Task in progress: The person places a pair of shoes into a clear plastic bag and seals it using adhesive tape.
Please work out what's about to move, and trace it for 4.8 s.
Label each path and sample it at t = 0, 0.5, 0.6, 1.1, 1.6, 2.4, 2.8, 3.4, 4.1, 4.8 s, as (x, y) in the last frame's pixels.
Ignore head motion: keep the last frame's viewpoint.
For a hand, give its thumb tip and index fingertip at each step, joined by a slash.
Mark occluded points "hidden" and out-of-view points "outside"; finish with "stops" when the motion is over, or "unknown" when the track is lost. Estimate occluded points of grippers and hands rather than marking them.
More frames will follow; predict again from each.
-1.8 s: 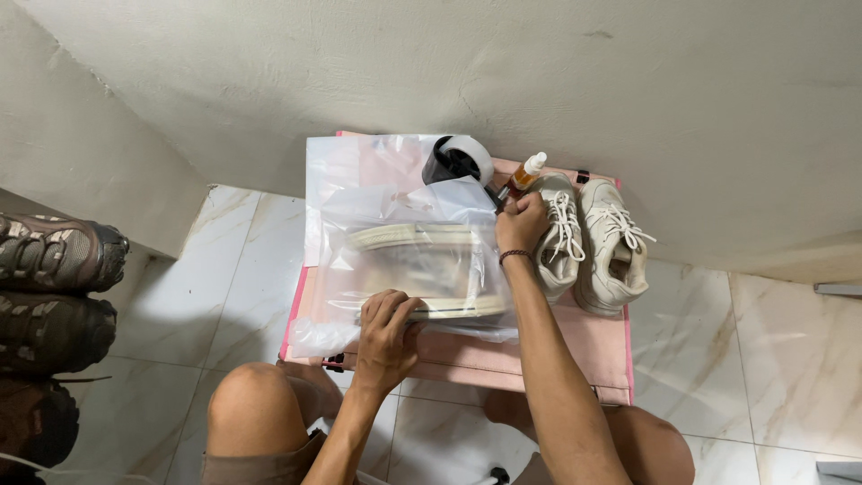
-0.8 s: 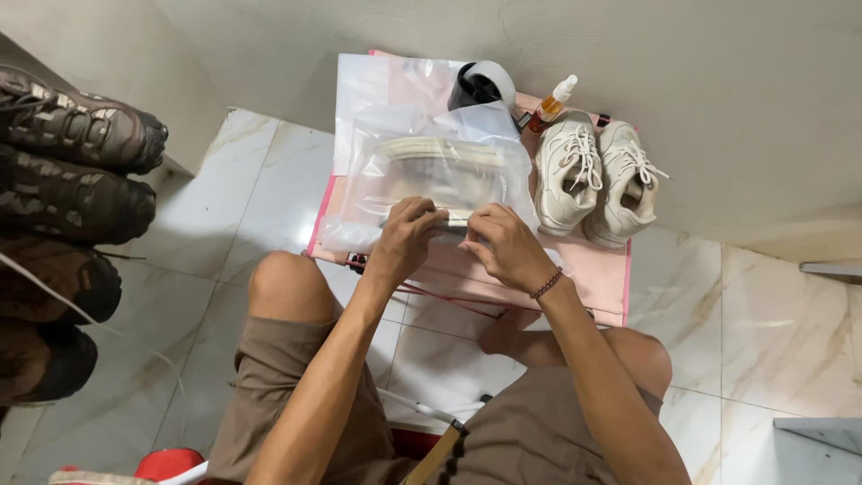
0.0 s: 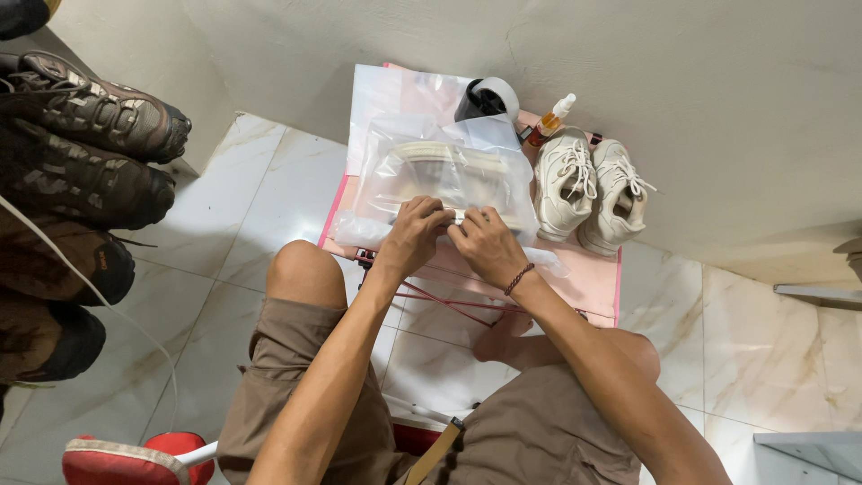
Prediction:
right hand: (457, 234)/(458, 234) (461, 227)/(463, 234) (460, 222)/(463, 230) (468, 219)/(474, 222) (470, 247)/(478, 202) (476, 232)/(472, 226) (462, 232)/(464, 220) (469, 231)/(467, 215) (467, 234)/(468, 222) (466, 232)/(469, 223)

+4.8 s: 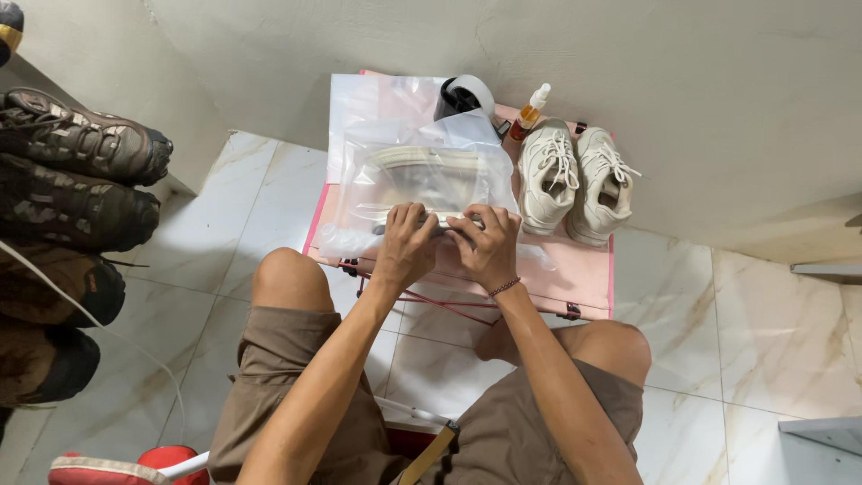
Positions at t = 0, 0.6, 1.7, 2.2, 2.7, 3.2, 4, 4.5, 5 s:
left hand: (442, 235)/(433, 221) (441, 229)/(433, 222) (434, 227)/(448, 214) (435, 230)/(446, 215) (434, 225)/(438, 217) (429, 235)/(436, 220) (493, 260)/(502, 252) (497, 250)/(500, 245) (420, 215)/(391, 190)
right hand: (447, 231)/(449, 222) (448, 229)/(449, 219) (456, 245)/(453, 209) (455, 240)/(451, 208) (447, 231)/(450, 210) (458, 252)/(459, 210) (521, 245)/(517, 249) (507, 252)/(519, 218) (495, 247)/(507, 231)

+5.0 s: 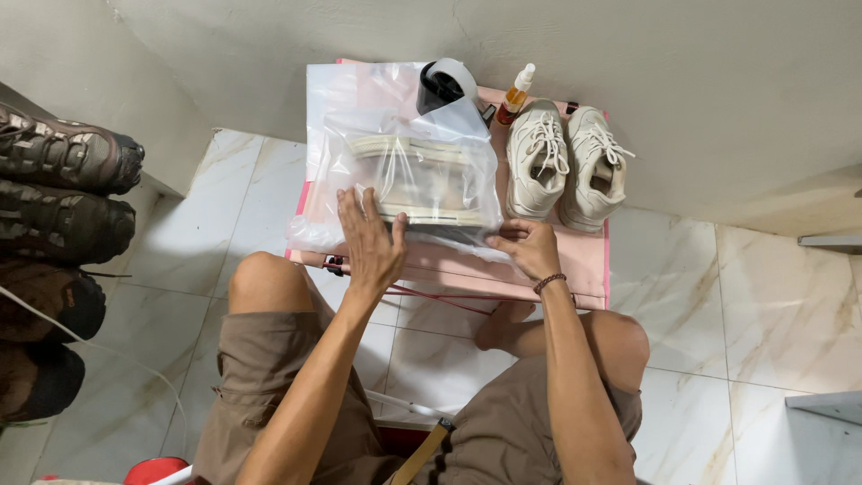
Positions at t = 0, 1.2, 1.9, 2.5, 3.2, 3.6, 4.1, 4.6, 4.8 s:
left hand: (403, 212)/(372, 188) (398, 211)/(367, 179) (394, 203)/(344, 166) (425, 228)/(427, 190) (388, 256)/(396, 201) (371, 252)/(358, 224) (347, 237)/(357, 218) (337, 241)/(345, 232) (342, 251)/(348, 238)
right hand: (485, 240)/(497, 223) (486, 188)/(484, 194) (481, 168)/(485, 177) (488, 167)/(483, 174) (503, 185)/(505, 188) (405, 249)/(408, 203) (422, 231)/(422, 197) (442, 225)/(438, 198) (437, 229)/(433, 200)

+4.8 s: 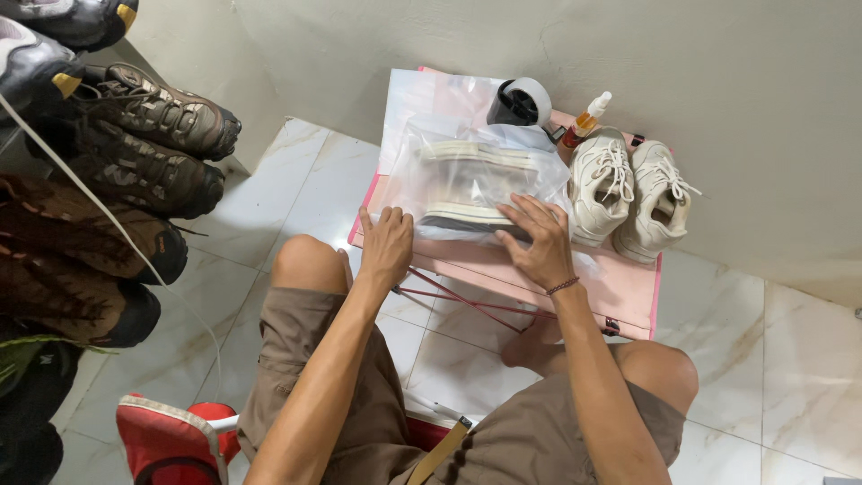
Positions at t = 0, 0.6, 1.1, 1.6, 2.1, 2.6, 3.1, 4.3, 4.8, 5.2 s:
left hand: (398, 242)/(405, 231) (389, 237)/(395, 225) (391, 232)/(380, 220) (395, 224)/(360, 220) (407, 224)/(395, 218) (440, 234)/(449, 203) (400, 229)/(385, 207) (417, 219)/(418, 213) (414, 232)/(408, 227) (413, 236)/(398, 236)
right hand: (495, 234)/(497, 206) (470, 227)/(467, 210) (425, 237)/(422, 213) (414, 247)/(411, 231) (411, 234)/(414, 230) (443, 242)/(452, 219) (440, 255)/(441, 222) (442, 228)/(453, 236) (444, 223)/(453, 232) (446, 221)/(456, 231)

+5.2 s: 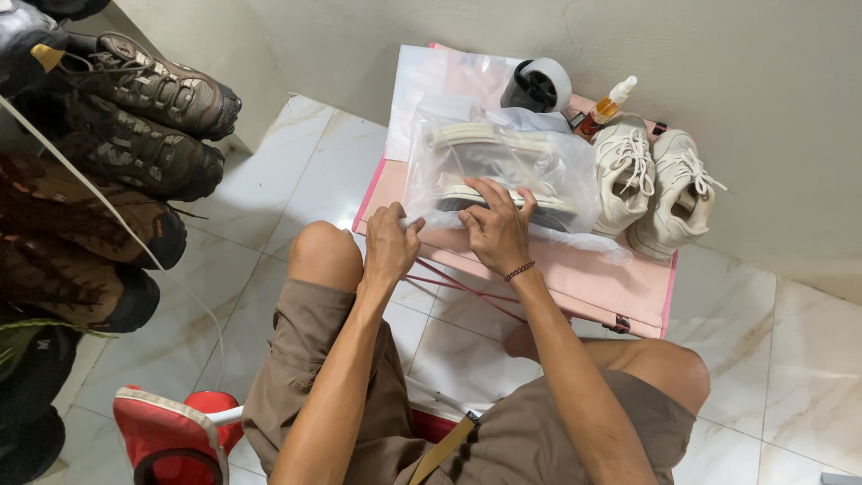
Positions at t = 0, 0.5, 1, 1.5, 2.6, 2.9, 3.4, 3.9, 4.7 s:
left hand: (420, 223)/(405, 223) (434, 221)/(425, 218) (448, 232)/(450, 230) (450, 242)/(467, 237) (434, 250)/(464, 248) (445, 244)/(468, 248) (460, 240)/(470, 241) (461, 235)/(476, 228) (460, 236)/(450, 229)
right hand: (456, 209)/(465, 219) (446, 228)/(468, 219) (455, 221)/(470, 190) (478, 229)/(468, 205) (481, 229)/(473, 196) (464, 222)/(470, 198) (469, 260)/(475, 236) (472, 235)/(476, 240) (470, 237)/(474, 240)

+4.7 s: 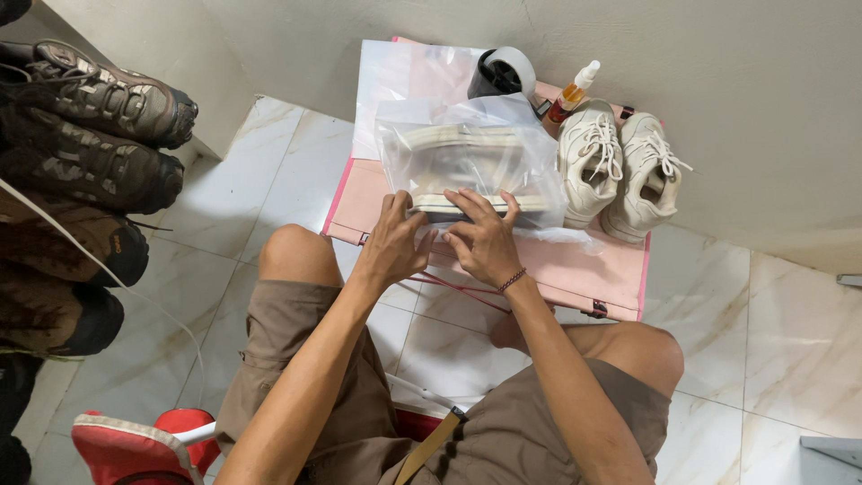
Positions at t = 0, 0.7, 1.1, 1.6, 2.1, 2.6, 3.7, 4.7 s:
left hand: (433, 233)/(423, 228) (425, 237)/(416, 223) (399, 114)/(382, 128) (394, 109)/(391, 115) (438, 223)/(449, 213) (437, 235)/(446, 224) (442, 226)/(451, 206) (442, 226)/(446, 212)
right hand: (443, 234)/(448, 237) (445, 230)/(452, 236) (443, 233)/(451, 239) (445, 228)/(452, 236) (452, 225)/(455, 230) (458, 238)/(459, 237) (456, 236)/(454, 207) (460, 219)/(465, 199)

